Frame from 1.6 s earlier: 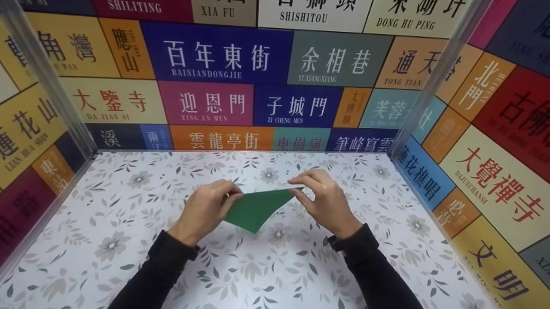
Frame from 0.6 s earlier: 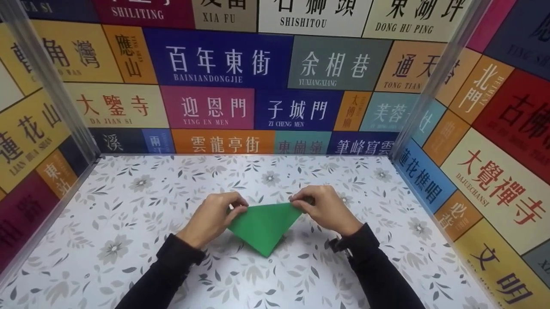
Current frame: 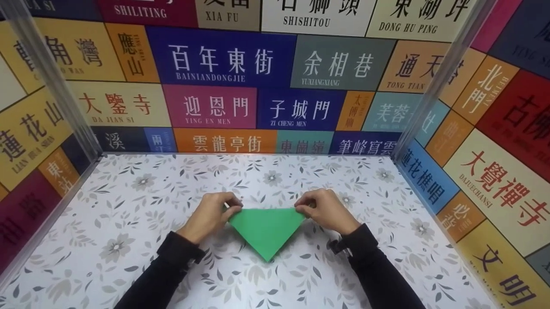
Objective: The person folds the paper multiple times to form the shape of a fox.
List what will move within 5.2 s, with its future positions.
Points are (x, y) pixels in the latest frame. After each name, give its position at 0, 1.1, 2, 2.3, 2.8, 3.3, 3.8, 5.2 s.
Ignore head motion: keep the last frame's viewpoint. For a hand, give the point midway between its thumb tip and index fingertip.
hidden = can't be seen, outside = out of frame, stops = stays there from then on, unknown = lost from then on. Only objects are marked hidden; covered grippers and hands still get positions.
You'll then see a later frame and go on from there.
left hand: (247, 204) (250, 221) (261, 233) stops
right hand: (301, 205) (300, 213) (302, 212) (299, 214) (285, 228) (281, 245) (279, 251) (278, 253)

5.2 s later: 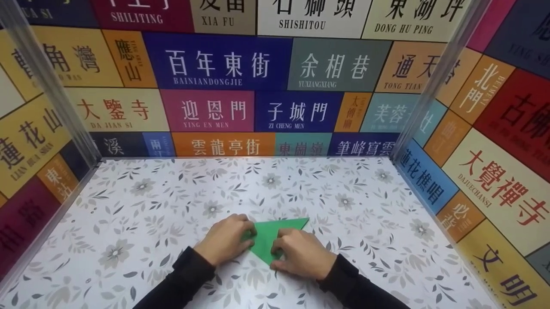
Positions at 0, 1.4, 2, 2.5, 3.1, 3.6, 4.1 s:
right hand: (278, 256) (276, 250) (275, 249) (276, 252) (274, 246) (275, 242) (274, 234)

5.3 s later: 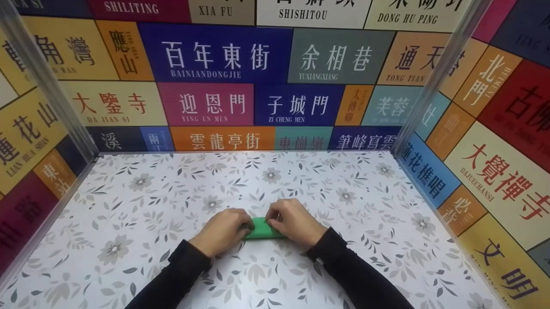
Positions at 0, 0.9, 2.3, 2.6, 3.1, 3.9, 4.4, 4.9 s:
left hand: (257, 226) (254, 224) (255, 223) (255, 223) (254, 224) (261, 223) (265, 230) (267, 233)

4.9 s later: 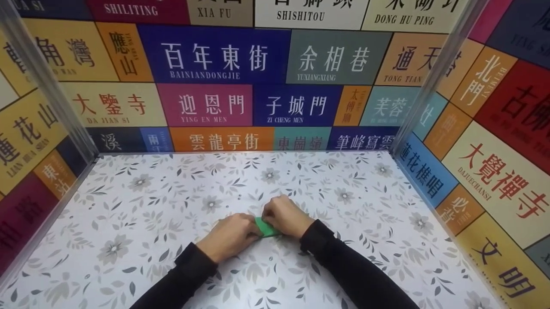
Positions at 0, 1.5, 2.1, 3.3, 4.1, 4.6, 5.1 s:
left hand: (266, 232) (260, 229) (255, 230) (252, 231) (260, 232) stops

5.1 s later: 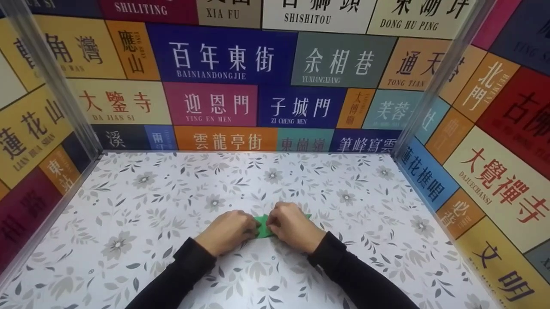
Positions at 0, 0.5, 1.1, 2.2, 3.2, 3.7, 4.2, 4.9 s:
green origami paper: (264, 227) (262, 225) (263, 225) (266, 226) (267, 226) (270, 226) (272, 226) (276, 226)
right hand: (274, 221) (271, 228) (271, 229) (275, 229) (280, 229) (288, 228) (296, 228) (298, 227)

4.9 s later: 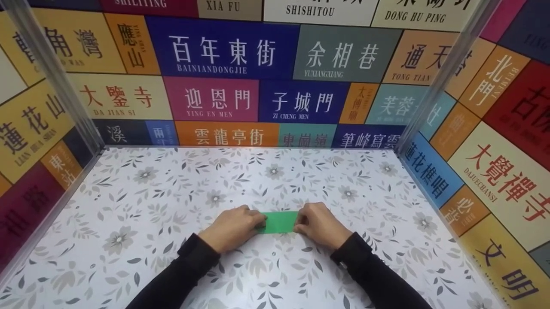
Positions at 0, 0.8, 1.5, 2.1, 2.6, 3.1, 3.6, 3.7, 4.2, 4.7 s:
right hand: (299, 224) (302, 221) (305, 210) (305, 211) (304, 210) (305, 210) (307, 206) (308, 205) (307, 207) (301, 211)

